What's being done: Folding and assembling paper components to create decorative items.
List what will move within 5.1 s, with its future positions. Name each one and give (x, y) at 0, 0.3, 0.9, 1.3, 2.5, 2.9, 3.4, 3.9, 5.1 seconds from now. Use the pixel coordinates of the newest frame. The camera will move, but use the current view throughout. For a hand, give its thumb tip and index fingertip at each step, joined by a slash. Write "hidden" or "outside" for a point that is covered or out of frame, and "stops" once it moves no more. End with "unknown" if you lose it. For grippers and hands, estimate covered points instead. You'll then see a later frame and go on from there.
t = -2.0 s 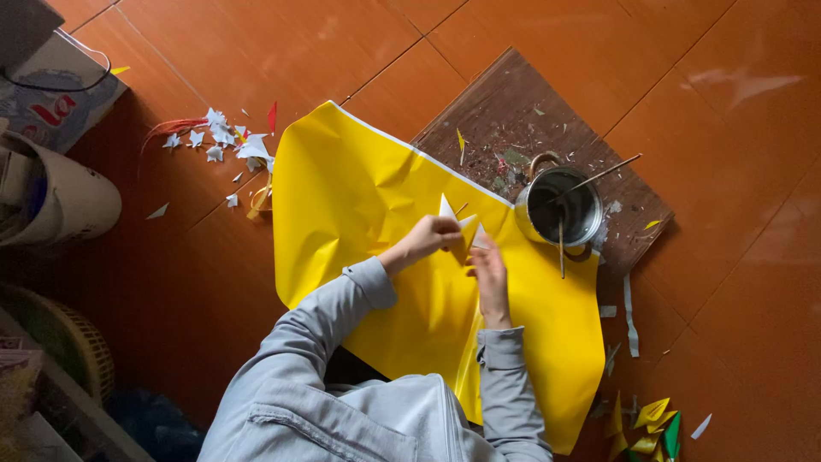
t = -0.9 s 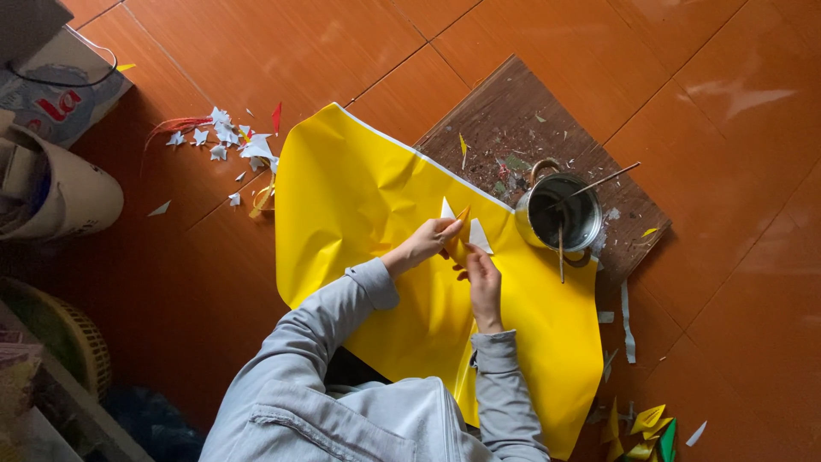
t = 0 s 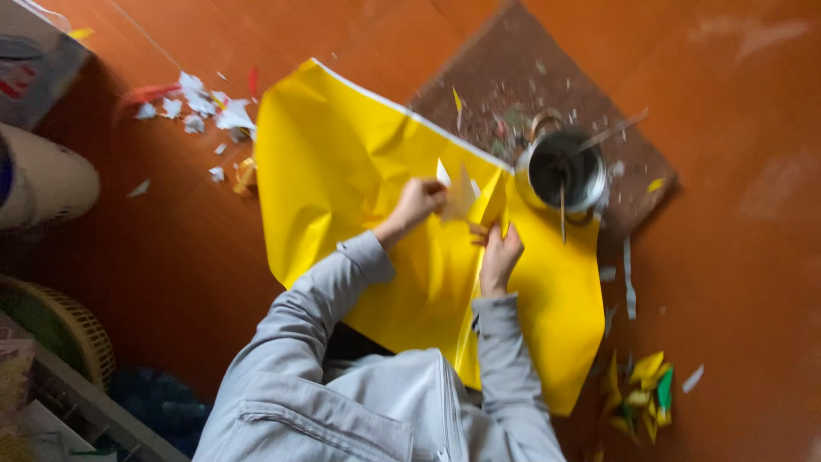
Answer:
folded yellow and white paper triangle: (443, 175) (454, 179) (416, 141) stops
folded yellow and white paper triangle: (459, 198) (485, 216) (467, 180) (488, 169) stops
yellow paper triangle with white backing: (490, 203) (491, 206) hidden hidden (469, 213) (472, 221) (465, 227) (456, 242) (471, 229)
yellow paper triangle with white backing: hidden hidden hidden hidden (466, 211) (472, 210) (478, 194) stops
stack of white paper triangles: hidden hidden (474, 207) (460, 218) (503, 209) stops
left hand: (445, 195)/(449, 196) (462, 213)/(465, 212) (411, 176)/(406, 170) (427, 187)/(428, 183) (449, 187)/(453, 194) (460, 194)/(461, 182) (462, 214)/(460, 215) (463, 230)/(460, 230) (451, 226)/(467, 221)
right hand: (494, 220)/(485, 220) (485, 226)/(493, 222) (455, 230)/(463, 215) (440, 201)/(453, 207) (474, 225)/(471, 235) (483, 227)/(481, 231) (478, 225)/(479, 223) (491, 224)/(477, 223) (505, 237)/(503, 233)

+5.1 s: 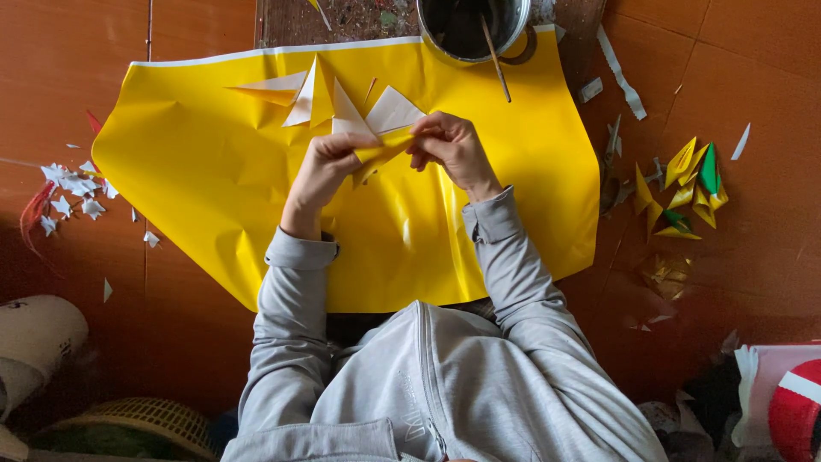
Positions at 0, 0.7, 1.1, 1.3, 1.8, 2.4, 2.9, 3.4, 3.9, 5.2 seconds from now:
yellow paper triangle with white backing: (382, 150) (385, 162) (386, 162) (387, 157) (392, 155) (385, 155) (386, 170) (401, 155) (278, 89) hidden
yellow paper triangle with white backing: (348, 113) (348, 113) (348, 113) (348, 113) (348, 113) (348, 113) (348, 113) (348, 113) (343, 117) (358, 184)
left hand: (364, 159)/(375, 143) (392, 162)/(395, 174) (394, 161)/(392, 175) (393, 158)/(392, 174) (394, 156)/(393, 174) (391, 154)/(390, 173) (388, 148)/(387, 154) (388, 163)/(387, 168) (289, 110)/(295, 117) (368, 156)/(373, 136)
right hand: (419, 137)/(414, 133) (403, 146)/(394, 137) (402, 133)/(394, 137) (403, 133)/(393, 135) (406, 130)/(395, 132) (396, 138)/(396, 144) (392, 140)/(397, 146) (433, 111)/(436, 119) (355, 122)/(368, 120) (382, 162)/(378, 144)

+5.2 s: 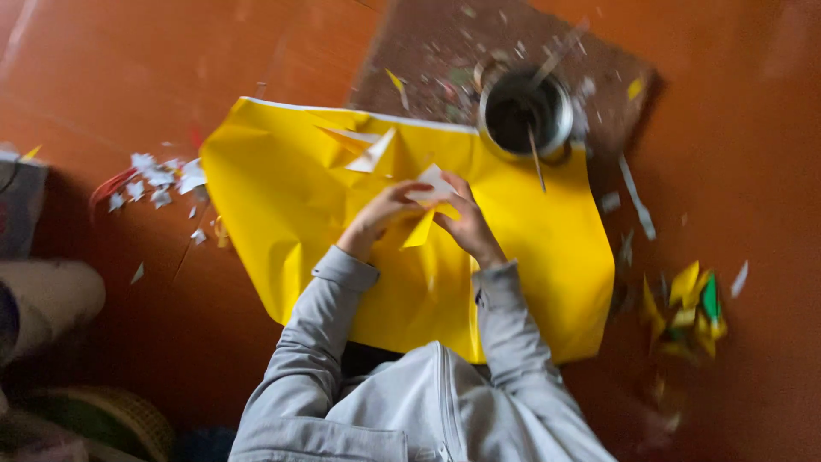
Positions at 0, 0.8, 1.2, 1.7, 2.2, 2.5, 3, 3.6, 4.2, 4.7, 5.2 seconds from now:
yellow paper triangle with white backing: (418, 221) (421, 190) (430, 207) (434, 204) (434, 209) (436, 207) (433, 212) (430, 214) (428, 219) (426, 221) (439, 209)
left hand: (421, 205)/(428, 190) (423, 191)/(424, 190) (414, 201)/(433, 193) (409, 192)/(422, 193) (433, 204)/(430, 207) (435, 201)/(436, 200) (435, 198)/(434, 199) (433, 199)/(432, 199) (435, 201)/(429, 203) (433, 201)/(430, 204) (427, 201)/(427, 202)
right hand: (435, 211)/(436, 195) (451, 199)/(453, 191) (475, 194)/(477, 188) (476, 193)/(470, 193) (466, 198)/(453, 193) (447, 193)/(449, 200) (446, 190)/(445, 196) (452, 186)/(446, 193) (441, 192)/(442, 198) (438, 195)/(440, 197) (462, 183)/(465, 186)

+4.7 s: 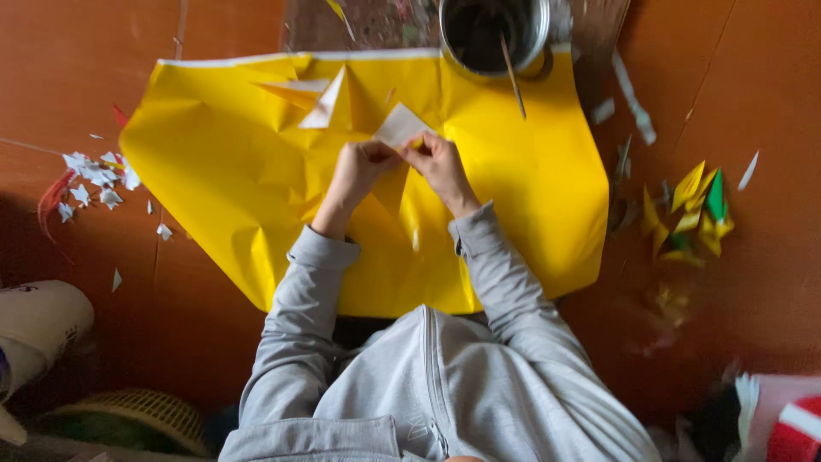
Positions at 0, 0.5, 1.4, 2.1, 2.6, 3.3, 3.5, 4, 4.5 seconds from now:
yellow paper triangle with white backing: (390, 182) (407, 163) (398, 141) (397, 151) (405, 153) (406, 159) stops
left hand: (397, 157)/(395, 160) (389, 158)/(390, 159) (381, 138)/(384, 132) (404, 150)/(411, 163) (413, 146)/(413, 162) (415, 146)/(416, 165) stops
right hand: (400, 150)/(403, 152) (424, 132)/(429, 134) (422, 142)/(422, 141) (413, 139)/(404, 123) (421, 128)/(416, 129) (429, 122)/(423, 123) (430, 122)/(425, 124) (440, 113)/(435, 116) (432, 122)/(428, 122)

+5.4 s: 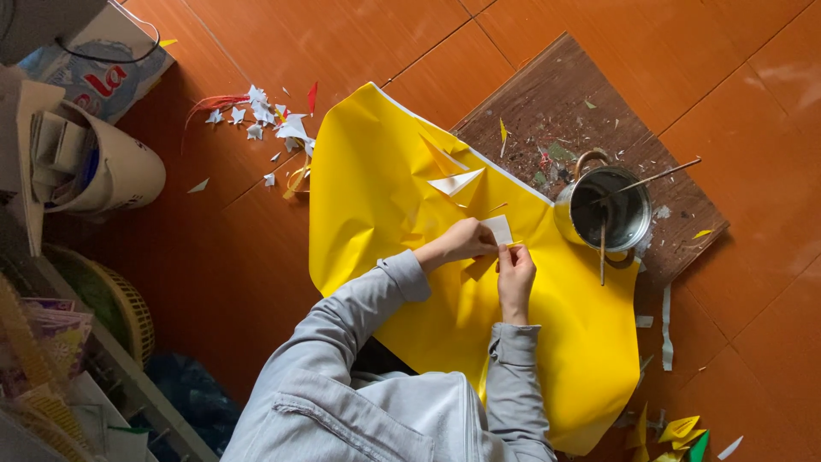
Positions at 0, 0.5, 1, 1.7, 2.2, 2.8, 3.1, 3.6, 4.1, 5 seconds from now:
yellow paper triangle with white backing: (486, 262) (501, 261) (501, 264) (487, 264) (492, 224) (446, 172) (433, 157) stops
stack of white paper triangles: (496, 230) (496, 230) (496, 230) (496, 230) (496, 230) (496, 230) (496, 230) (494, 229) (492, 235) (496, 248)
left hand: (498, 249)/(491, 252) (491, 248)/(490, 244) (490, 257)/(489, 256) (489, 256)/(487, 253) (477, 231)/(482, 222) (443, 184)/(435, 165) (447, 191)/(436, 169) (457, 201)/(454, 187) (475, 220)/(476, 220) (478, 229)/(483, 221)
right hand: (501, 244)/(501, 254) (561, 251)/(556, 260) (536, 247)/(533, 256) (532, 247)/(525, 249) (484, 252)/(480, 246) (493, 254)/(505, 241) (485, 249)/(511, 231) (488, 245)/(506, 241) (491, 254)/(494, 249) (489, 251)/(486, 247)

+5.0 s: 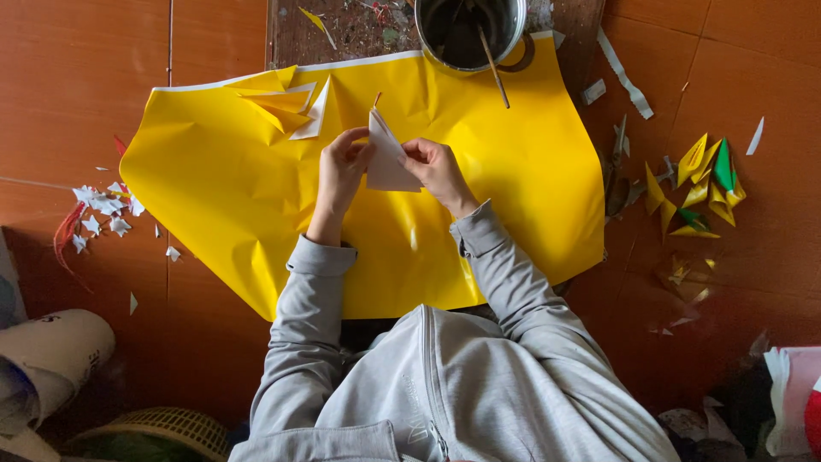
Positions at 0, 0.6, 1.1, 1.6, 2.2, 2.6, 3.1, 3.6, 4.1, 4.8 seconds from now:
stack of white paper triangles: (389, 159) (385, 164) (385, 164) (414, 146) (411, 136) stops
yellow paper triangle with white backing: hidden hidden hidden (359, 159) (385, 164) (378, 193) (381, 147) (391, 162) (388, 176) (389, 177)
left hand: (373, 145)/(373, 132) (367, 138)/(365, 131) (364, 139)/(364, 133) (334, 127)/(337, 125) (370, 140)/(377, 136) (389, 162)/(395, 147) (373, 145)/(376, 146) (375, 153)/(382, 145) (368, 143)/(376, 149) (390, 154)/(390, 158)
right hand: (400, 157)/(395, 154) (393, 160)/(386, 160) (392, 160)/(385, 163) (422, 144)/(433, 121) (393, 165)/(411, 174) (397, 168)/(394, 161) (414, 139)/(416, 140) (428, 137)/(427, 134) (431, 145)/(421, 147) (401, 149)/(407, 161)

